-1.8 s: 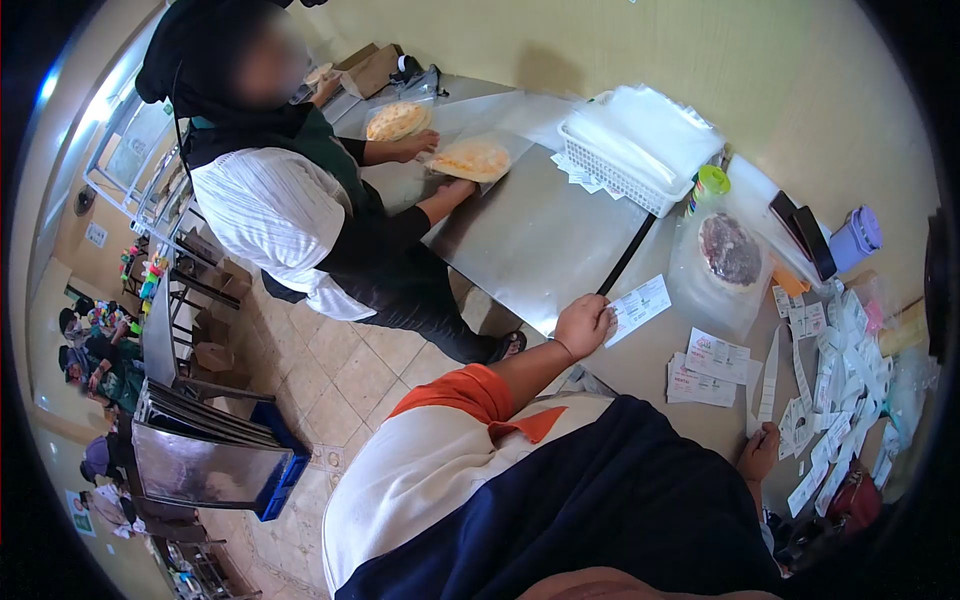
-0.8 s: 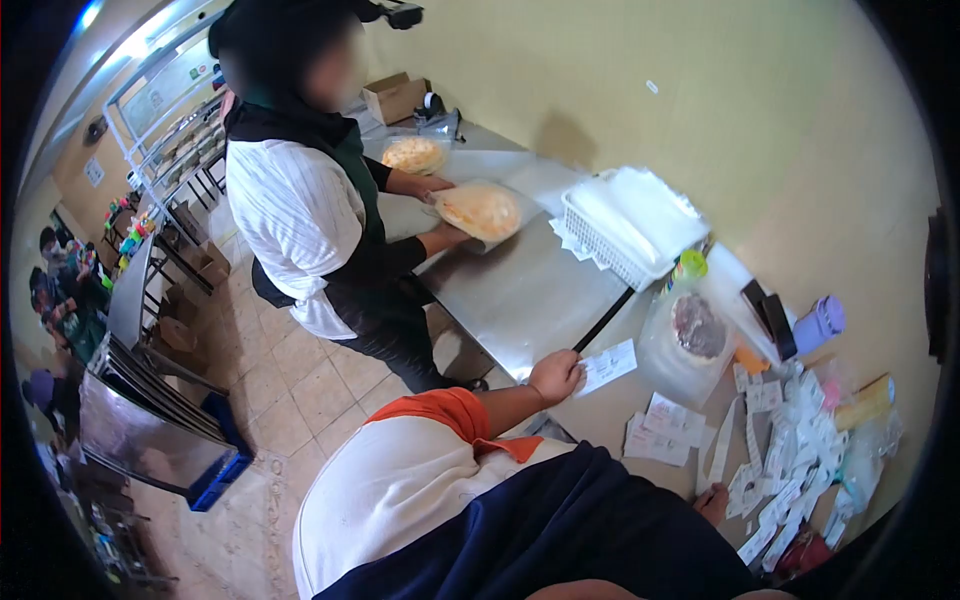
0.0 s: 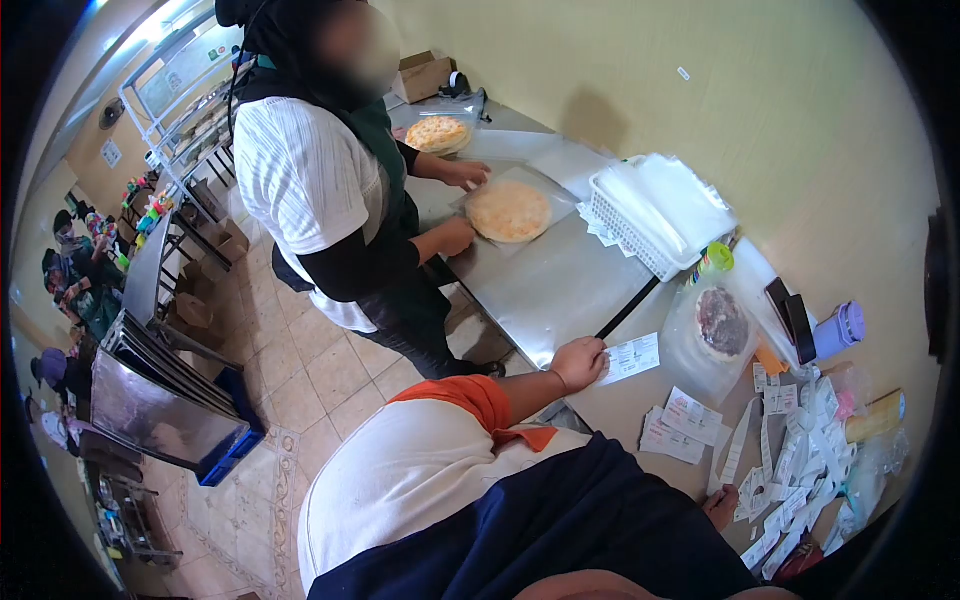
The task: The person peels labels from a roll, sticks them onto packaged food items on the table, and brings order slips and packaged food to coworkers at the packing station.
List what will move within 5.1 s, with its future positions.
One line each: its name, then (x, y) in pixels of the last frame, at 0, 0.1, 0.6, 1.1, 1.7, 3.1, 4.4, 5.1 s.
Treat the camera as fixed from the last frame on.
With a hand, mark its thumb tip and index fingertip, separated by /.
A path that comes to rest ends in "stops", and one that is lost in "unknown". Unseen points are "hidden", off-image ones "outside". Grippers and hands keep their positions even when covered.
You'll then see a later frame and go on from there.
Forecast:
printed product label: (629, 358) (628, 359) (628, 360) (628, 359) (627, 359) (628, 359) (611, 371) (582, 299)
left hand: (604, 356)/(601, 353) (603, 356)/(602, 353) (603, 357)/(601, 354) (603, 357)/(601, 353) (603, 356)/(601, 354) (603, 358)/(601, 353) (581, 369)/(582, 370) (562, 311)/(562, 307)

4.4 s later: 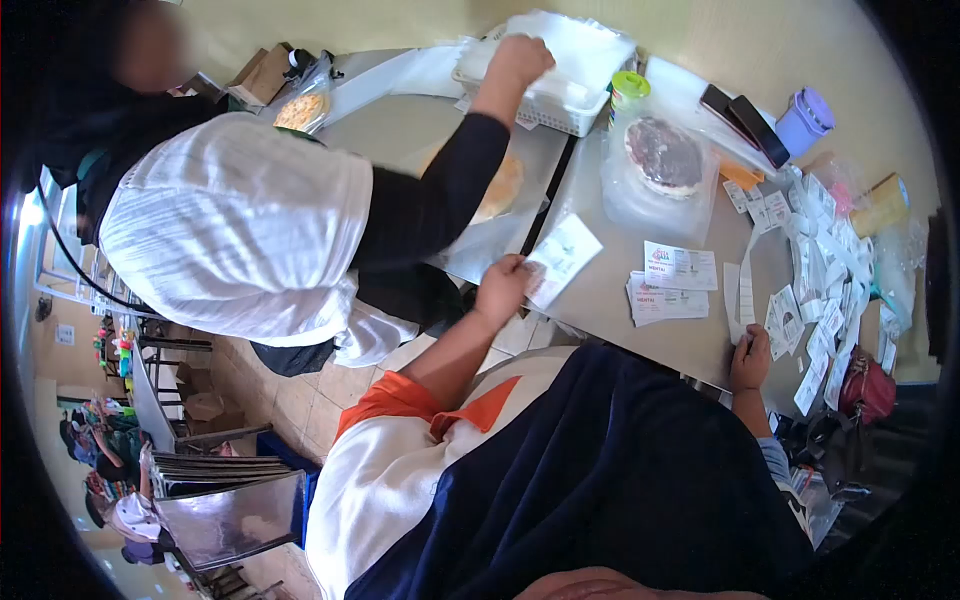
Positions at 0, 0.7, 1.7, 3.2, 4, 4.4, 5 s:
bagged cheese pizza: (495, 183) (495, 183) (495, 183) (474, 156) (472, 162) (475, 163) (509, 172)
printed product label: (561, 258) (495, 197) (503, 187) (466, 162) stops
left hand: (530, 270)/(532, 270) (482, 219)/(481, 216) (534, 234)/(525, 215) (515, 200)/(475, 175) (444, 239)/(448, 249) (435, 229)/(444, 245) (439, 237)/(445, 246)

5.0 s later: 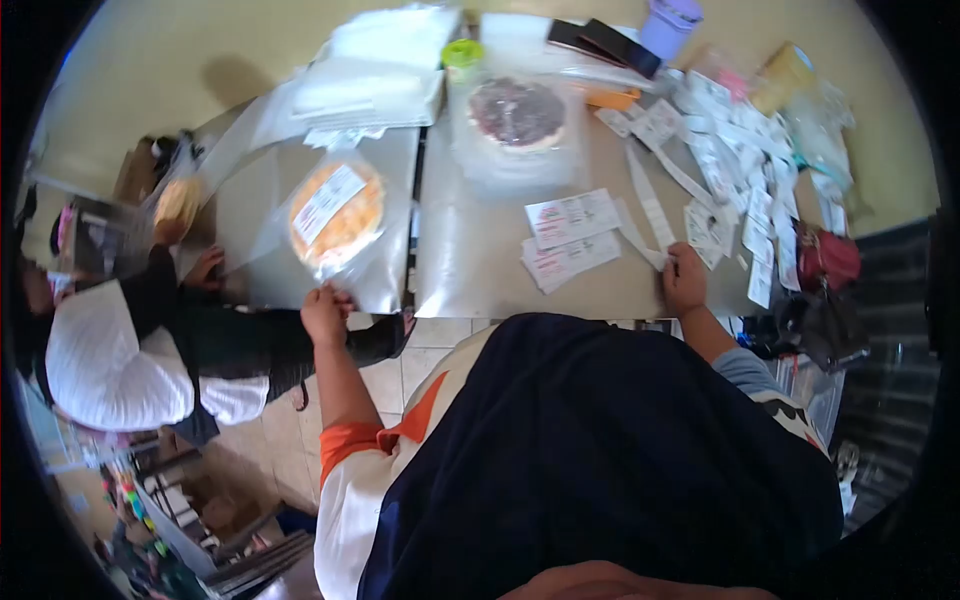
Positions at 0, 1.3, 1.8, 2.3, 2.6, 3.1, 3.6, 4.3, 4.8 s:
bagged cheese pizza: (336, 214) (361, 299) (724, 407) (817, 479) (833, 493) (782, 511) hidden hidden hidden
printed product label: (329, 202) hidden hidden hidden hidden (784, 511) hidden hidden hidden
stack of printed labels: (571, 237) (571, 237) (571, 237) (571, 237) (571, 237) (589, 236) (591, 243) (596, 234) (581, 232)
left hand: (327, 283)/(336, 289) (231, 247)/(247, 252) (690, 416)/(674, 401) (793, 410)/(776, 416) (690, 325)/(694, 307) (658, 310)/(658, 280) (660, 304)/(667, 277) (571, 266)/(562, 225) (557, 266)/(541, 221)
right hand: (672, 263)/(674, 252) (678, 261)/(682, 243) (743, 386)/(763, 320) (781, 452)/(787, 447) (819, 504)/(823, 497) (757, 511)/(756, 511) (822, 426)/(829, 422) (645, 246)/(649, 216) (568, 259)/(564, 246)

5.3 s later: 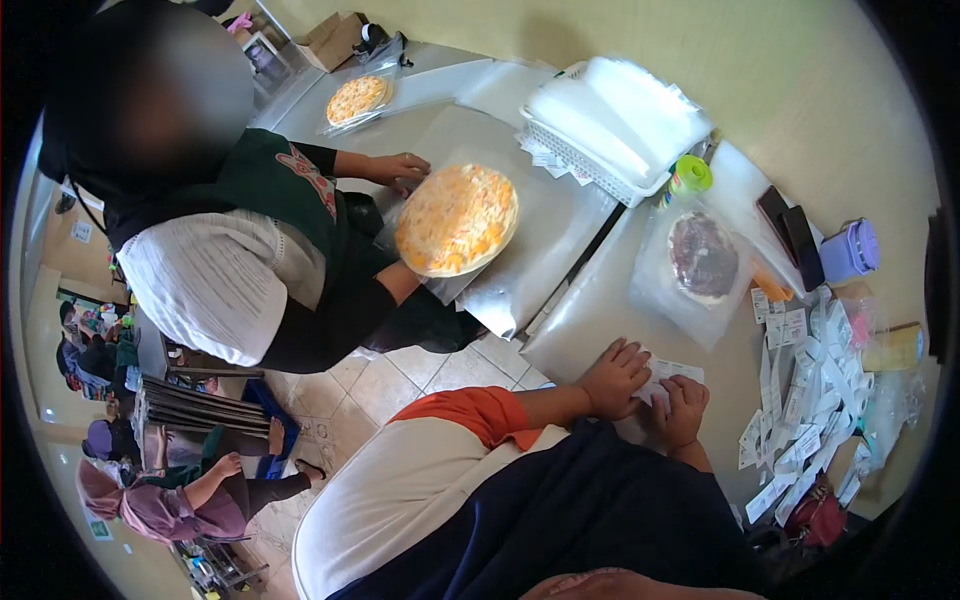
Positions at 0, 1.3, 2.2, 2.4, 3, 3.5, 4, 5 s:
white sticker strip: hidden (762, 349) (731, 426) (719, 431) (716, 429) (717, 435) (721, 440) (736, 445)
left hand: (635, 402)/(649, 370) (653, 394)/(664, 373) (676, 410)/(684, 400) (693, 440)/(706, 430) (683, 421)/(687, 415) (661, 383)/(654, 374) (683, 410)/(692, 398) (696, 461)/(726, 456)
right hand: (658, 399)/(669, 383) (773, 353)/(785, 345) (712, 437)/(704, 434) (694, 446)/(691, 438) (702, 445)/(693, 443) (710, 448)/(693, 455) stops

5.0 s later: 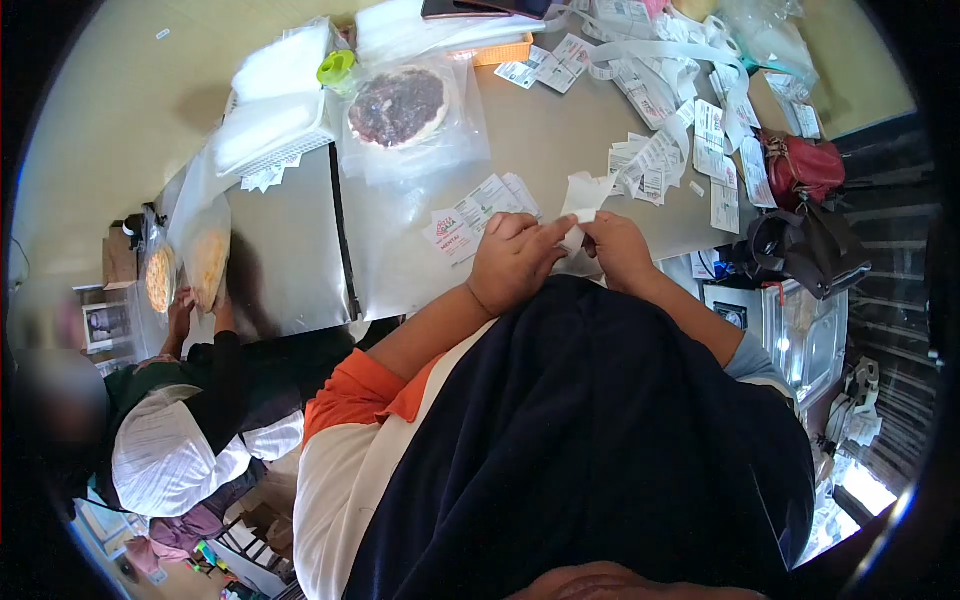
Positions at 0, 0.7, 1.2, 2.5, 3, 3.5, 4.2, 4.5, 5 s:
white sticker strip: (586, 196) (572, 196) (565, 196) (609, 121) stops
printed product label: hidden hidden hidden (472, 203) (487, 190) (540, 174) (561, 187) (560, 190) (576, 177)
left hand: (557, 252)/(570, 218) (543, 265)/(552, 234) (526, 262)/(530, 242) (444, 236)/(418, 221) (480, 234)/(461, 207) (482, 225)/(465, 200) (494, 232)/(472, 209) (488, 230)/(468, 201) (463, 244)/(449, 190)
right hand: (580, 224)/(581, 237) (572, 253)/(565, 242) (556, 235)/(548, 233) (495, 221)/(514, 180) (516, 196)/(526, 181) (571, 178)/(578, 179) (593, 195)/(604, 192) (594, 197)/(605, 191) (607, 188)/(607, 184)

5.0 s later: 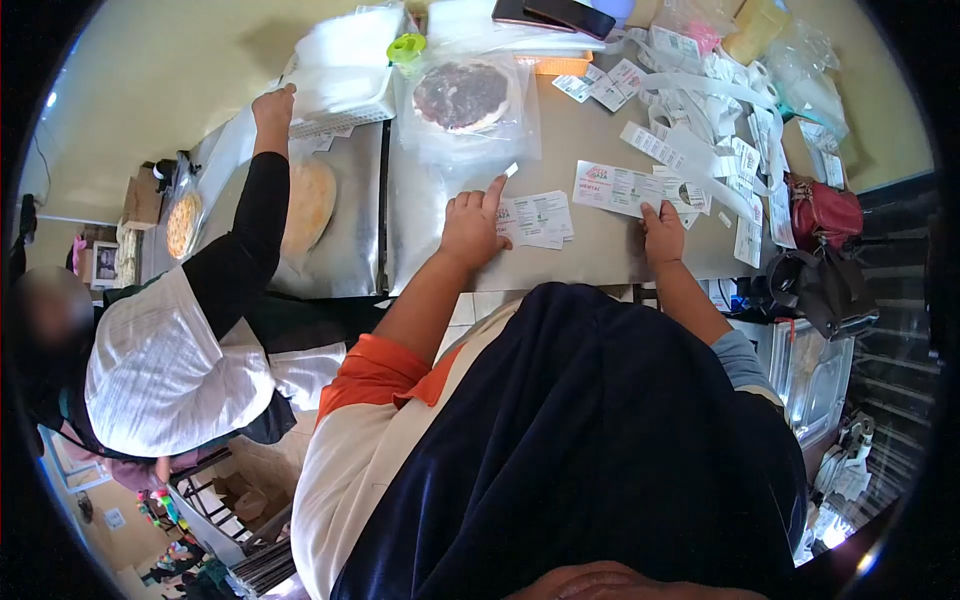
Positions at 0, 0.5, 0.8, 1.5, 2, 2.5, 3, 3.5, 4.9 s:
bagged cheese pizza: (306, 207) (306, 207) (306, 207) (306, 207) (306, 207) (306, 207) (293, 206) (323, 278) (349, 259)
printed product label: (618, 189) (615, 218) (614, 221) (611, 229) (611, 229) hidden hidden hidden hidden
printed product label: hidden (563, 202) (597, 223) (631, 207) (618, 209) (620, 220) (608, 217) (613, 220) (386, 252)
left hand: (504, 234)/(500, 179) (516, 206)/(499, 166) (547, 217)/(534, 178) (514, 222)/(506, 224) (524, 229)/(509, 218) (417, 212)/(401, 193) (287, 222)/(288, 220) (372, 274)/(368, 264) (395, 314)/(411, 327)
right hand: (644, 205)/(644, 202) (642, 221)/(639, 210) (645, 220)/(634, 215) (677, 225)/(674, 214) (664, 224)/(661, 212) (658, 237)/(667, 215) (626, 243)/(641, 197) (639, 229)/(638, 210) (404, 260)/(407, 268)

